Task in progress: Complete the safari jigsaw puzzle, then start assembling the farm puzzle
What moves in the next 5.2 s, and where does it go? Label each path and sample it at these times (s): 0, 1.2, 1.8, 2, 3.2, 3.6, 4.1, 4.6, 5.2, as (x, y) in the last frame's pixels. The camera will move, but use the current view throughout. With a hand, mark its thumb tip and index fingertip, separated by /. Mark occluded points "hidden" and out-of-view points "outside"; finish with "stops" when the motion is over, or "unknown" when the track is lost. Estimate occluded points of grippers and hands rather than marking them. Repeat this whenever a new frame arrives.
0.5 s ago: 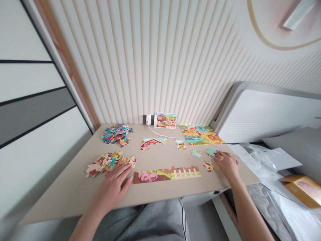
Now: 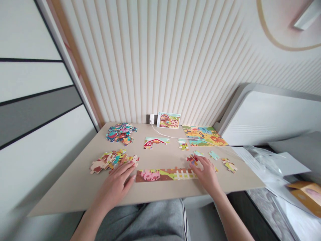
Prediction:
red and purple barn puzzle piece: (192, 161) (180, 155) (175, 151) (174, 151) (155, 149) (149, 152) stops
left hand: (134, 177)/(137, 166) (133, 177)/(138, 166) (134, 177)/(137, 166) (134, 177)/(137, 166) (140, 147)/(144, 147) (141, 152)/(146, 150) (143, 152)/(148, 149) stops
right hand: (192, 164)/(194, 156) (177, 154)/(177, 153) (180, 149)/(179, 147) (180, 149)/(178, 148) (153, 151)/(153, 146) (151, 155)/(151, 150) (150, 157)/(152, 151) (150, 156)/(151, 154) (152, 154)/(152, 154)

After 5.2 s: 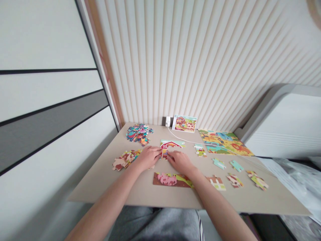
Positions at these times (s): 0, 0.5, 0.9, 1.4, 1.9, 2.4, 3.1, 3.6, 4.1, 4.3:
yellow-green farm puzzle piece: (256, 179) (256, 179) (256, 179) (256, 179) (256, 179) (256, 179) (243, 173) (197, 167) (162, 166) (162, 166)
left hand: (161, 155)/(165, 153) (160, 155)/(165, 151) (159, 156)/(164, 154) (155, 190)/(161, 180) stops
right hand: (168, 157)/(168, 157) (168, 156)/(167, 155) (176, 161)/(173, 156) (212, 191)/(207, 185) (221, 191)/(216, 184) (242, 183)/(245, 176) (242, 178)/(249, 169) (200, 175)/(200, 160) (163, 173)/(161, 161) (164, 174)/(163, 163)

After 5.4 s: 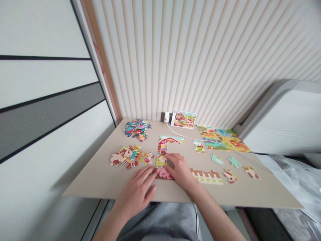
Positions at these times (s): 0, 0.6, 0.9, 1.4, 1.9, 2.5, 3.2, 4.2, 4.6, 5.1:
yellow-green farm puzzle piece: (161, 161) (166, 164) (167, 164) (170, 164) (172, 155) (170, 156) (172, 154) (165, 165) (165, 166) (161, 161)
right hand: (166, 166)/(164, 158) (167, 168)/(167, 160) (169, 167)/(166, 157) (175, 160)/(172, 157) (176, 155)/(174, 149) (175, 156)/(173, 150) (178, 152)/(176, 145) (174, 156)/(166, 153) (167, 174)/(166, 161) (166, 166)/(162, 155)

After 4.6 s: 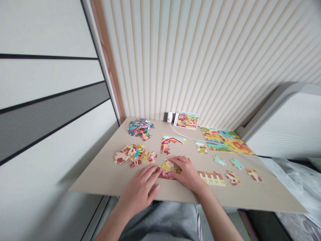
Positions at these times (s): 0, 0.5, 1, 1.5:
yellow-green farm puzzle piece: (168, 165) (164, 161) stops
right hand: (169, 174)/(168, 161) (168, 166)/(165, 155) (168, 164)/(164, 159) (167, 165)/(163, 161)

